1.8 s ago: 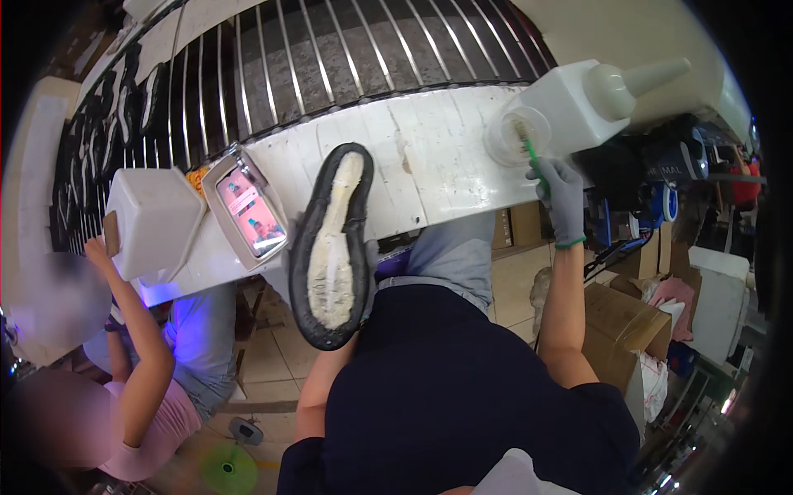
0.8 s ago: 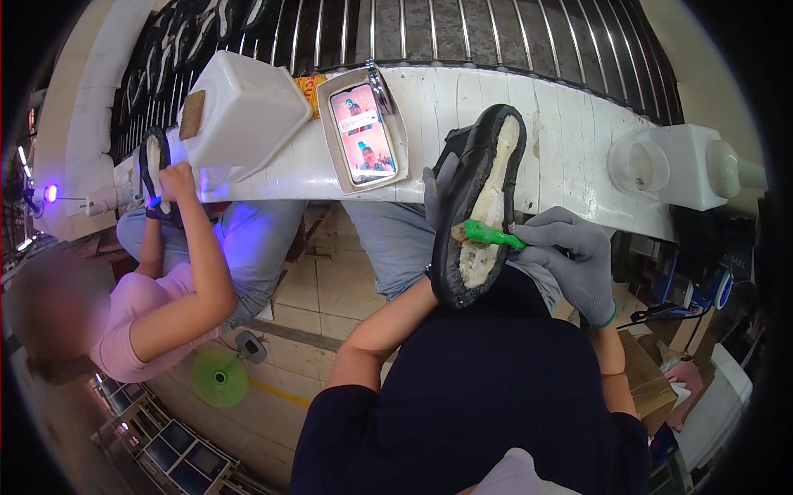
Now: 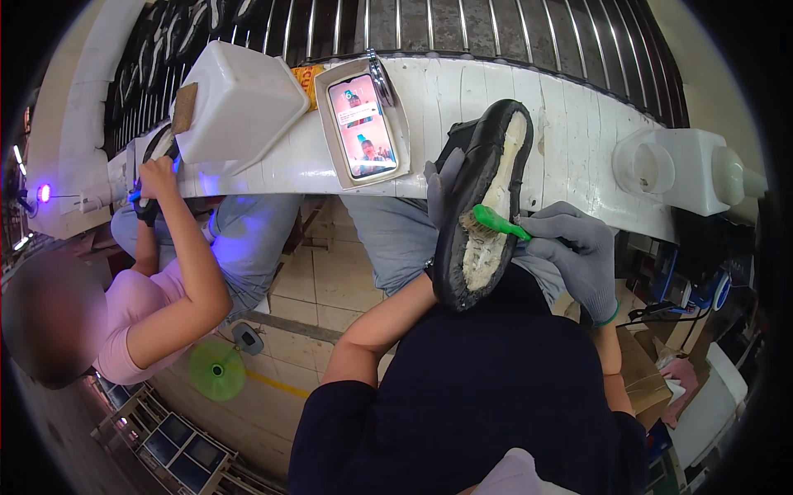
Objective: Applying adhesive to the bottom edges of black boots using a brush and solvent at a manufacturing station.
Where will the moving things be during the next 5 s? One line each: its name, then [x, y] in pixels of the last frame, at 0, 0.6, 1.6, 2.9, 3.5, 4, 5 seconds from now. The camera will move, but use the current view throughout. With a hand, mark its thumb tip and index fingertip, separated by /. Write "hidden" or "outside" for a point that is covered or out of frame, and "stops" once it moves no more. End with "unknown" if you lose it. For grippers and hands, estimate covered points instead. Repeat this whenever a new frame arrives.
black ankle boot: [481, 204] [481, 204] [476, 204] [482, 210] [447, 193] [487, 208] [494, 210]
green brush: [499, 223] [499, 221] [514, 187] [525, 182] [496, 274] [520, 189] [530, 198]
left hand: [460, 208]/[484, 170] [489, 209]/[459, 166] [458, 185]/[488, 166] [493, 219]/[453, 180] [478, 215]/[436, 173] [501, 216]/[462, 180] [510, 208]/[470, 166]
right hand: [526, 250]/[521, 220] [527, 249]/[522, 219] [539, 216]/[539, 191] [554, 205]/[552, 201] [545, 286]/[532, 287] [545, 222]/[540, 206] [556, 223]/[549, 204]

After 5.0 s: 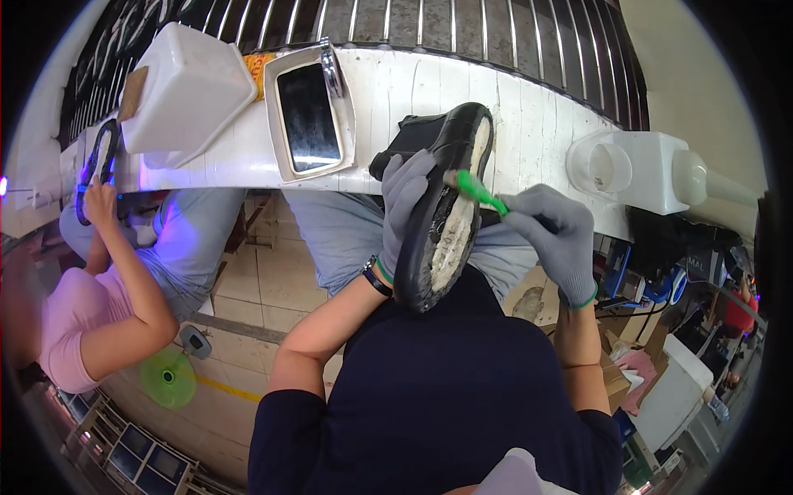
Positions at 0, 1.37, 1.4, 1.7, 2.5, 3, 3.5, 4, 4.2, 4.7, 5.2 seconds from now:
black ankle boot: [442, 205] [460, 161] [460, 158] [461, 145] [415, 102] [431, 161] [451, 164] [477, 177] [483, 177] [477, 182] [454, 171]
green brush: [481, 193] [533, 234] [560, 210] [531, 173] [622, 187] [602, 197] [561, 255] [554, 159] [559, 92] [553, 109] [512, 271]
left hand: [459, 204]/[418, 159] [450, 231]/[477, 136] [448, 225]/[476, 135] [439, 205]/[473, 136] [416, 152]/[410, 94] [415, 127]/[474, 134] [417, 106]/[450, 108] [474, 151]/[465, 105] [495, 178]/[464, 95] [487, 179]/[472, 109] [448, 141]/[446, 116]
right hand: [508, 219]/[501, 200] [564, 211]/[568, 184] [577, 203]/[584, 174] [565, 164]/[568, 144] [617, 204]/[621, 201] [602, 206]/[591, 197] [554, 235]/[555, 208] [564, 171]/[563, 144] [575, 129]/[571, 102] [583, 121]/[570, 98] [543, 247]/[535, 229]

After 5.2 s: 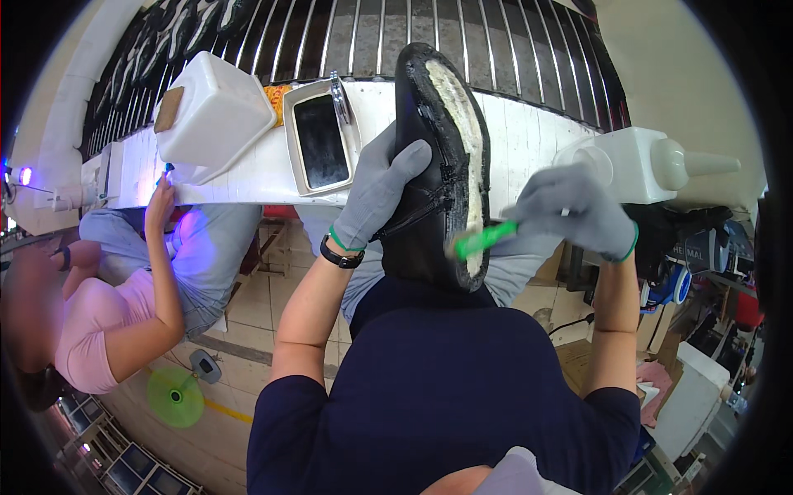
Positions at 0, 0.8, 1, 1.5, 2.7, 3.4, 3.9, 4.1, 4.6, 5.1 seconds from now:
black ankle boot: [440, 173] [440, 175] [423, 184] [432, 220] [452, 232] [456, 221] [271, 56] [180, 18] [135, 10] [113, 34]
green brush: [486, 238] [473, 128] [484, 196] [494, 238] [480, 190] [586, 181] [604, 210] stops
left hand: [430, 146]/[433, 131] [413, 112]/[420, 112] [406, 111]/[416, 116] [439, 137]/[461, 156] [488, 202]/[502, 182] [449, 127]/[481, 116] [373, 103]/[366, 71] [272, 142]/[288, 119] [291, 177]/[295, 170] [279, 186]/[287, 179]
right hand: [522, 231]/[513, 216] [508, 142]/[504, 132] [522, 194]/[515, 183] [534, 219]/[518, 198] [516, 175]/[503, 153] [594, 192]/[603, 190] [450, 160]/[434, 118] [396, 62]/[382, 52] [235, 28]/[247, 18] outside

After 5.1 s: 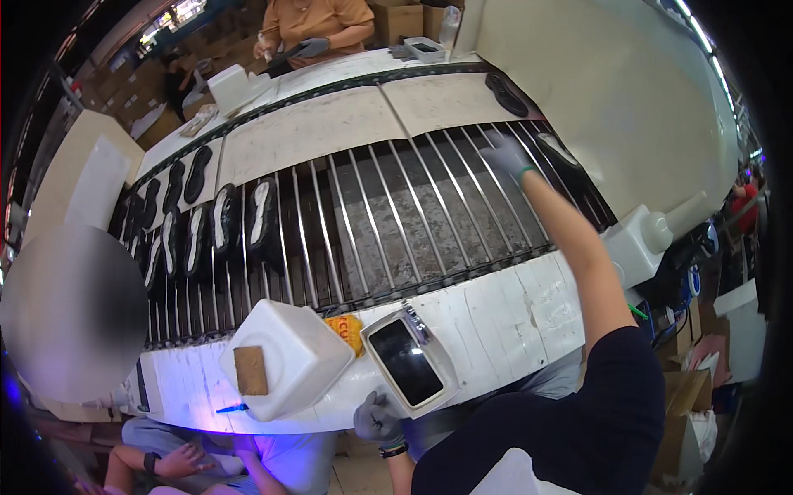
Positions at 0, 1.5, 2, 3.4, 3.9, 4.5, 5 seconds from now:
black ankle boot: [560, 158] [293, 224] [299, 218] [185, 402] stops
left hand: [372, 403]/[374, 394] [380, 392]/[379, 385] [385, 389]/[382, 383] [497, 398]/[498, 383] [490, 366]/[495, 359] [464, 369]/[470, 369] [467, 366]/[472, 367]
right hand: [478, 154]/[485, 137] [299, 227]/[308, 212] [330, 215]/[312, 174] [429, 359]/[415, 320] [513, 194]/[501, 185] [587, 143]/[589, 148] [583, 175]/[594, 157]

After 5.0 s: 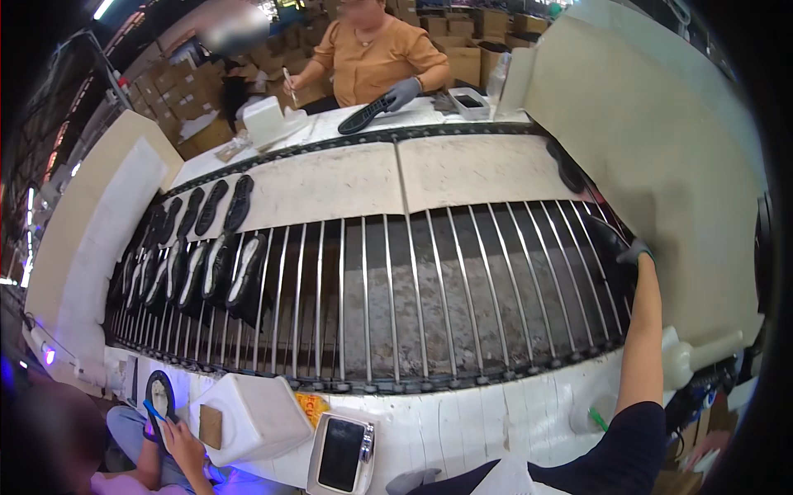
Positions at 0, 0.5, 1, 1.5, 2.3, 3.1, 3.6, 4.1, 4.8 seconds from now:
green brush: [598, 420] [598, 420] [598, 420] [604, 407] [597, 412] outside [489, 483] [485, 491] outside
black ankle boot: [611, 251] [597, 239] [443, 464] [431, 480] [403, 493] outside stops
left hand: [426, 464]/[432, 465] [435, 464]/[438, 464] [491, 468]/[472, 436] [462, 477]/[442, 460] outside/[404, 482] outside/[449, 494] outside outside outside
right hand: [617, 265]/[633, 243] [603, 256]/[614, 234] [541, 438]/[523, 408] [615, 413]/[622, 408] [609, 426]/[613, 422] outside outside/[506, 487] outside/[507, 494] outside

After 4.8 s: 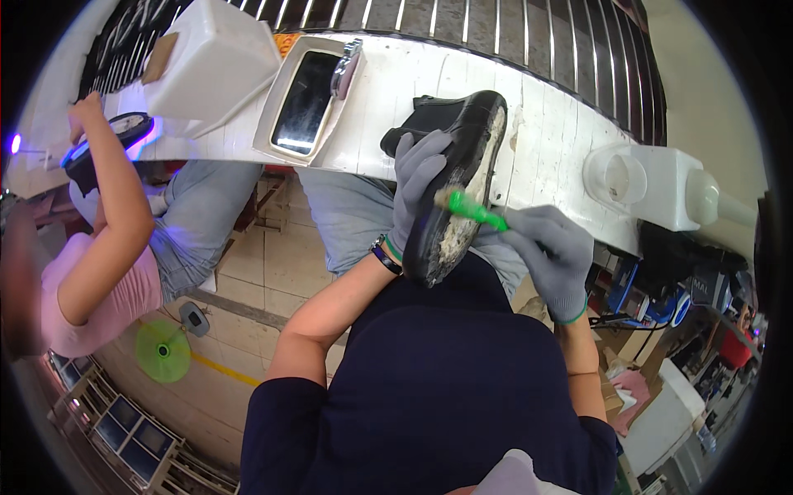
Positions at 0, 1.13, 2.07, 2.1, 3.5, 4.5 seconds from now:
green brush: [476, 212] [522, 26] [626, 190] [623, 191] [540, 144] [546, 153]
black ankle boot: [454, 186] [468, 96] [442, 127] [438, 134] [466, 162] [464, 171]
left hand: [477, 198]/[438, 165] [439, 145]/[479, 96] [415, 85]/[445, 84] [414, 81]/[454, 93] [442, 123]/[449, 92] [462, 146]/[461, 108]
right hand: [504, 237]/[506, 217] [552, 72]/[551, 49] [619, 210]/[624, 209] [617, 210]/[622, 209] [560, 165]/[554, 135] [574, 154]/[564, 126]

